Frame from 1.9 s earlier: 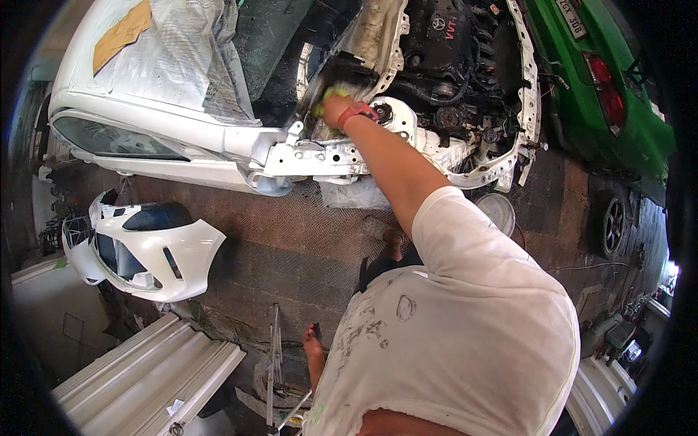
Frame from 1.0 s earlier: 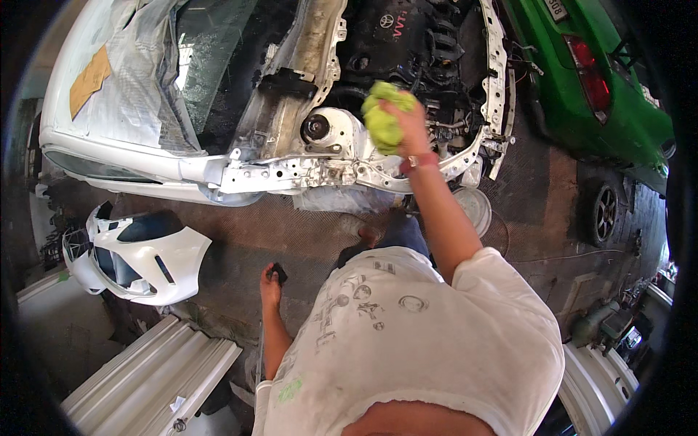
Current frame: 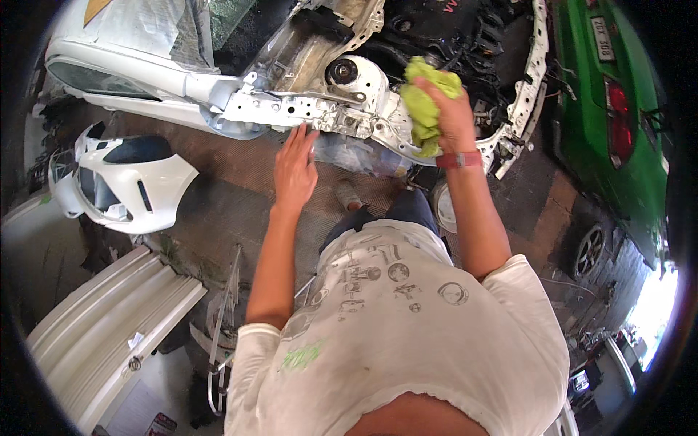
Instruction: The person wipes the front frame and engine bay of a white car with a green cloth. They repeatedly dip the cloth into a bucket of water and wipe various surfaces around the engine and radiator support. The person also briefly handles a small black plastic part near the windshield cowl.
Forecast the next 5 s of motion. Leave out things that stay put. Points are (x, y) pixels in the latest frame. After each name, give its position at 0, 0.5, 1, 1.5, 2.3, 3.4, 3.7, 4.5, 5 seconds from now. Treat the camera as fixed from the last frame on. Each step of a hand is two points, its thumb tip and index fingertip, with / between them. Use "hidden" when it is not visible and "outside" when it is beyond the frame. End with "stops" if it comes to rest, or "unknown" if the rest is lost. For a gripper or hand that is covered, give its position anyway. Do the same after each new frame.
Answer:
lime green cloth: (426, 100) (360, 99) (325, 85) (357, 81) (358, 113) (423, 5) (432, 10) (433, 18) (433, 18)
small black sandpaper-like piece: hidden hidden hidden (292, 84) (291, 93) (359, 99) (367, 95) (348, 75) hidden
left hand: (310, 154)/(312, 134) (318, 157)/(325, 136) (275, 166)/(280, 149) (301, 83)/(298, 63) (303, 95)/(292, 77) (350, 87)/(347, 84) (361, 88)/(354, 82) (344, 105)/(311, 55) (348, 107)/(312, 58)
right hand: (417, 80)/(420, 76) (355, 95)/(364, 77) (316, 77)/(327, 49) (358, 52)/(363, 36) (357, 137)/(362, 111) outside (431, 9)/(440, 7) (346, 75)/(344, 64) (338, 69)/(328, 73)

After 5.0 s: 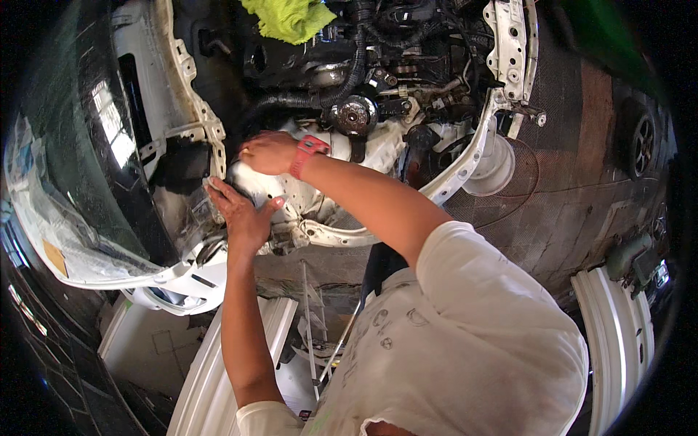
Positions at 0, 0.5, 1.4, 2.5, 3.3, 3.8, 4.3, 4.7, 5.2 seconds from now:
lime green cloth: (288, 16) (288, 16) outside (474, 177) (443, 159) (503, 176) (570, 276) (294, 218) (196, 128)
small black sandpaper-like piece: hidden hidden (284, 37) (476, 182) (452, 155) (499, 186) (531, 296) (393, 324) (480, 196)
left hand: (280, 200)/(212, 181) (279, 207)/(209, 186) (283, 185)/(213, 167) (424, 190)/(417, 147) (426, 224)/(427, 167) (433, 199)/(410, 150) (498, 215)/(513, 177) (230, 237)/(261, 184) (201, 119)/(172, 109)
right hand: (245, 162)/(244, 161) (232, 168)/(229, 169) (273, 9)/(287, 2) (491, 183)/(484, 184) (460, 148)/(453, 148) (510, 185)/(503, 180) (544, 302)/(547, 283) (437, 343)/(419, 298) (495, 203)/(481, 186)

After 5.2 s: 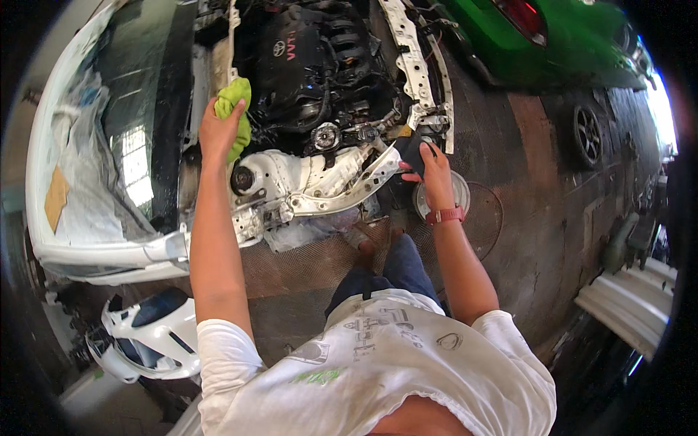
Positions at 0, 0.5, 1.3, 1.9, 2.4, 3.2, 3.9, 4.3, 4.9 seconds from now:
lime green cloth: (233, 113) (238, 163) (234, 91) (244, 162) (255, 166) (242, 99) (246, 93) stops
small black sandpaper-like piece: (412, 149) (386, 124) (380, 133) (381, 134) (382, 134) (355, 102) hidden hidden hidden
left hand: (241, 103)/(221, 102) (237, 168)/(231, 153) (233, 102)/(234, 82) (257, 192)/(245, 159) (251, 173)/(246, 150) (246, 114)/(237, 87) (249, 107)/(247, 81) stops
right hand: (421, 145)/(413, 147) (386, 126)/(390, 119) (382, 134)/(384, 131) (382, 133)/(385, 131) (383, 134)/(386, 131) (370, 116)/(361, 95) (283, 172)/(287, 180) (278, 175)/(278, 180) (283, 170)/(286, 176)

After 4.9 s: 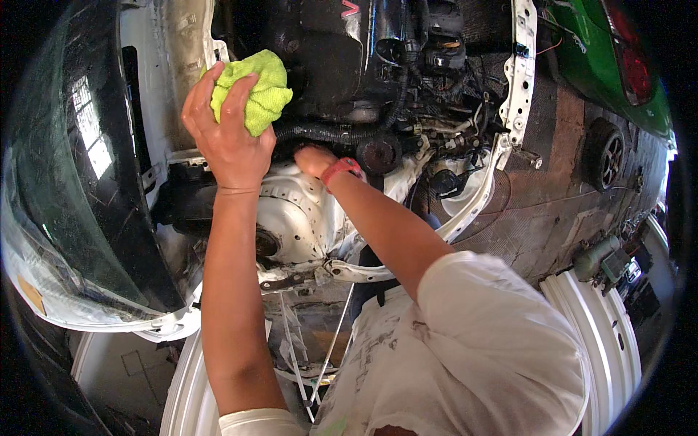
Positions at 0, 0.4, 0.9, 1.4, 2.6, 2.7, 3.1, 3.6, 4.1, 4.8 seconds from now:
lime green cloth: (254, 90) (251, 89) (249, 89) (245, 88) (239, 87) (239, 87) (235, 85) (231, 88) (198, 220) (230, 222)
small black sandpaper-like piece: hidden hidden hidden (293, 157) (300, 159) (297, 159) (282, 164) (324, 174) hidden hidden
left hand: (257, 113)/(255, 74) (257, 108)/(251, 73) (257, 106)/(250, 72) (253, 106)/(247, 71) (250, 100)/(237, 68) (250, 99)/(237, 67) (245, 95)/(233, 68) (246, 91)/(226, 67) (219, 210)/(170, 223) (253, 223)/(208, 222)
right hand: (295, 154)/(297, 155) (312, 186)/(313, 177) (305, 164)/(306, 167) (284, 177)/(284, 169) (306, 134)/(293, 139) (301, 133)/(289, 138) (290, 147)/(281, 154) (310, 152)/(311, 162) (290, 144)/(281, 136) (265, 121)/(262, 117)

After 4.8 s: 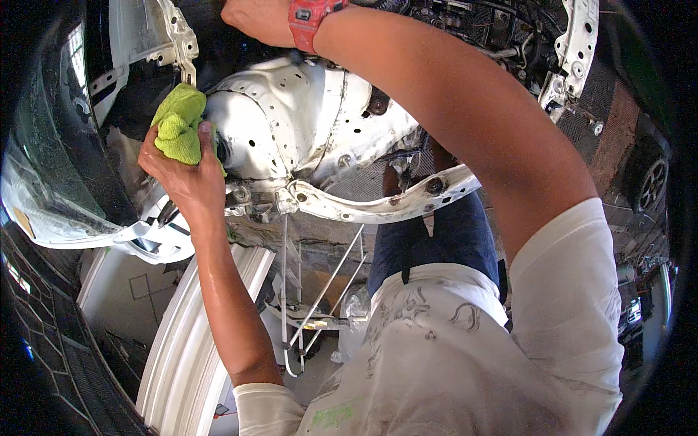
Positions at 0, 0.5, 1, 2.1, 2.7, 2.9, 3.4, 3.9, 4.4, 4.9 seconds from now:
lime green cloth: (181, 123) (181, 125) (181, 123) (189, 108) (189, 106) (188, 107) (189, 117) (187, 133) (186, 144) (189, 142)
left hand: (209, 125)/(157, 122) (205, 126)/(162, 117) (206, 122)/(161, 114) (210, 114)/(166, 102) (209, 110)/(164, 98) (209, 110)/(165, 99) (210, 121)/(171, 110) (208, 133)/(171, 123) (206, 141)/(181, 130) (208, 142)/(179, 131)
right hand: (242, 13)/(243, 11) (221, 24)/(217, 20) (219, 33)/(217, 28) (251, 37)/(233, 36) (239, 15)/(234, 9) (243, 16)/(245, 11) (242, 40)/(237, 27) (250, 89)/(245, 71) (226, 82)/(221, 63) (241, 74)/(239, 71)

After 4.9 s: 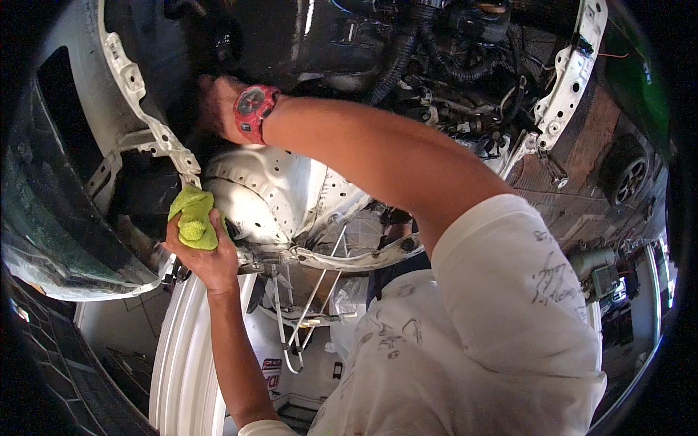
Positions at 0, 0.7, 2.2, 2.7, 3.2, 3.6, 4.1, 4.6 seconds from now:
lime green cloth: (195, 216) (195, 208) (193, 215) (200, 213) (200, 209) (200, 210) (200, 207) (199, 202)
right hand: (227, 126)/(224, 122) (224, 109)/(221, 97) (223, 165)/(224, 158) (215, 146)/(223, 140) (222, 162)/(228, 154) (266, 121)/(270, 115) (261, 88)/(264, 94) (258, 143)/(274, 118)

